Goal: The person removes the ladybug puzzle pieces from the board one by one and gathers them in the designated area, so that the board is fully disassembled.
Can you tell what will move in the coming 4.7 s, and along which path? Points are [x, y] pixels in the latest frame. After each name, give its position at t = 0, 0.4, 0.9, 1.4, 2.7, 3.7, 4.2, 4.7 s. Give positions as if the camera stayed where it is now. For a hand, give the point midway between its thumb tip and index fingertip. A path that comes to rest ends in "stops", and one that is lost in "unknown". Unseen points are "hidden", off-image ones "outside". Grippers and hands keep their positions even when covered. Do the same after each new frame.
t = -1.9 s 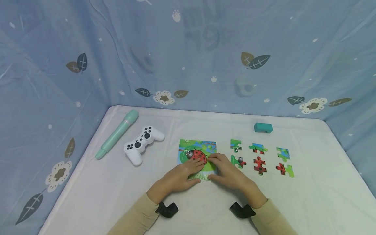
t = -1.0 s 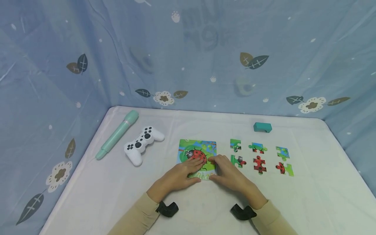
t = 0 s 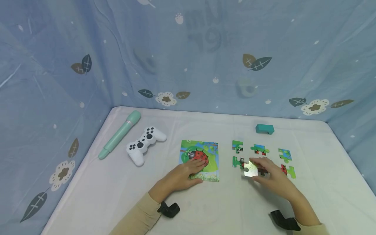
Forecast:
light green corner puzzle piece: [251, 169] [282, 184] [292, 189] stops
right hand: [252, 169] [284, 183] [294, 188] [295, 188] [204, 170] stops

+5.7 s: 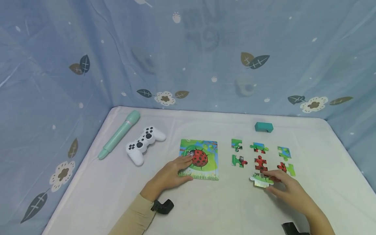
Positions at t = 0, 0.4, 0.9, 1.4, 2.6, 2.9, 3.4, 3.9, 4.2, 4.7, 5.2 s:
green and pale blue corner puzzle piece: [185, 173] [185, 173] [185, 173] [185, 173] [184, 169] [184, 169] [185, 167] [193, 163] [212, 168] [236, 176] [236, 178]
right hand: [265, 182] [267, 185] [267, 183] [254, 175] [189, 165] [188, 168] [187, 167] [196, 163] [214, 167] [239, 177] [239, 179]

